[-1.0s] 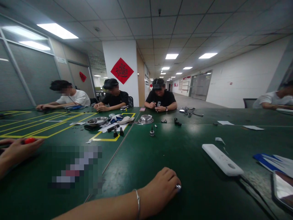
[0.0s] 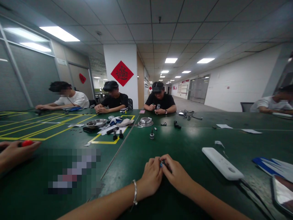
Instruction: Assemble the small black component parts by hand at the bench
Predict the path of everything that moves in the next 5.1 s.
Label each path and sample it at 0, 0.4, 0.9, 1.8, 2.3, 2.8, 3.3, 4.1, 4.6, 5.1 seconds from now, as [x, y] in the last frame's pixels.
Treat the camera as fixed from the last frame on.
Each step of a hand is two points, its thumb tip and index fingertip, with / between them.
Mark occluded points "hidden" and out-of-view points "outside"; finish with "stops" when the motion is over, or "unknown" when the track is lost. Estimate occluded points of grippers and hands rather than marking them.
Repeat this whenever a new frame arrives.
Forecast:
black knob-shaped part with metal tip: [162, 164] [162, 165] [160, 167] [161, 165] [160, 167] [148, 170] hidden hidden [105, 138] [105, 138]
left hand: [163, 167]/[166, 165] [163, 169]/[166, 165] [163, 171]/[164, 165] [165, 172]/[164, 158] [163, 173]/[165, 154] [148, 172]/[152, 168] unknown
right hand: [163, 165]/[159, 164] [169, 159]/[169, 158] [167, 168]/[161, 166] [166, 166]/[165, 153] [163, 167]/[162, 157] [168, 159]/[166, 152] [164, 167]/[160, 157] [165, 170]/[158, 159] [164, 170]/[156, 160] [162, 173]/[155, 165]

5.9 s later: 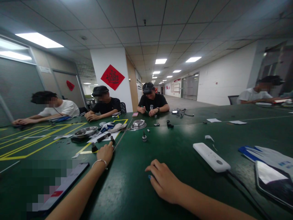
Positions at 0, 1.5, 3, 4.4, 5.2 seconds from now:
black knob-shaped part with metal tip: hidden [151, 166] [148, 166] [150, 167] [154, 184]
left hand: [112, 147]/[111, 146] [150, 174]/[153, 151] [152, 169]/[151, 153] [155, 172]/[153, 152] [157, 195]/[160, 187]
right hand: [152, 178]/[145, 172] [157, 174]/[152, 160] [155, 167]/[151, 163] [156, 166]/[152, 163] [163, 155]/[159, 149]

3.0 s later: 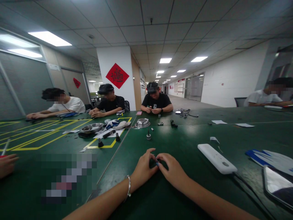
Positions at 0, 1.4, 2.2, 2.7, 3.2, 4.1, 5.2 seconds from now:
black knob-shaped part with metal tip: [153, 163] [155, 164] [161, 180] [119, 156] hidden hidden [110, 141]
left hand: [157, 166]/[156, 150] [160, 169]/[159, 150] [163, 191]/[166, 183] [119, 156]/[121, 156] [114, 140]/[111, 141] [121, 135]/[116, 134] [126, 139]/[125, 139]
right hand: [160, 164]/[156, 160] [161, 163]/[157, 160] [169, 153]/[165, 147] [163, 162]/[158, 155] [164, 166]/[157, 160] [163, 173]/[154, 167] [162, 174]/[154, 170]

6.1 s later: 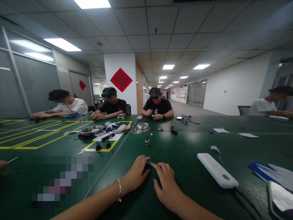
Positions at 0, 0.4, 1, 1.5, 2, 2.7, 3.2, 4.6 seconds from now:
black knob-shaped part with metal tip: [147, 165] [147, 167] [147, 170] [150, 176] [151, 177] [154, 178] [150, 171] [119, 140]
left hand: [146, 170]/[151, 161] [142, 170]/[149, 161] [148, 174]/[152, 165] [153, 184]/[154, 162] [152, 184]/[154, 162] [154, 180]/[162, 173] [151, 175]/[152, 171] [117, 137]/[115, 129]
right hand: [158, 182]/[151, 167] [156, 182]/[150, 173] [164, 181]/[159, 178] [157, 176]/[154, 174] [157, 177]/[154, 175] [161, 167]/[158, 162] [157, 174]/[153, 166] [158, 181]/[150, 177]

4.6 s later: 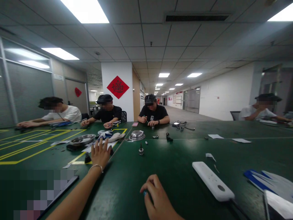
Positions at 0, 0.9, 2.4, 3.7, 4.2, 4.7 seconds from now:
black knob-shaped part with metal tip: [87, 158] hidden hidden [141, 188] [145, 187] [144, 188]
left hand: [109, 147]/[107, 139] [94, 155]/[95, 153] [127, 173]/[127, 167] [144, 192]/[146, 187] [147, 198]/[148, 176] [147, 196]/[147, 172]
right hand: [151, 198]/[142, 193] [150, 201]/[140, 200] [149, 203]/[140, 187] [152, 186]/[147, 179] [151, 187]/[147, 185] [150, 187]/[145, 182]

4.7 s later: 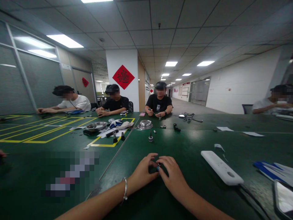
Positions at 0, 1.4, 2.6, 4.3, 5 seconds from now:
black knob-shaped part with metal tip: [157, 167] [157, 168] [159, 165] hidden [106, 141]
left hand: [158, 174]/[158, 156] [158, 176]/[159, 157] [156, 168]/[158, 165] [111, 138]/[108, 134] [123, 140]/[122, 138]
right hand: [161, 168]/[156, 163] [159, 170]/[158, 168] [164, 167]/[159, 161] [164, 177]/[155, 173] [163, 178]/[154, 175]

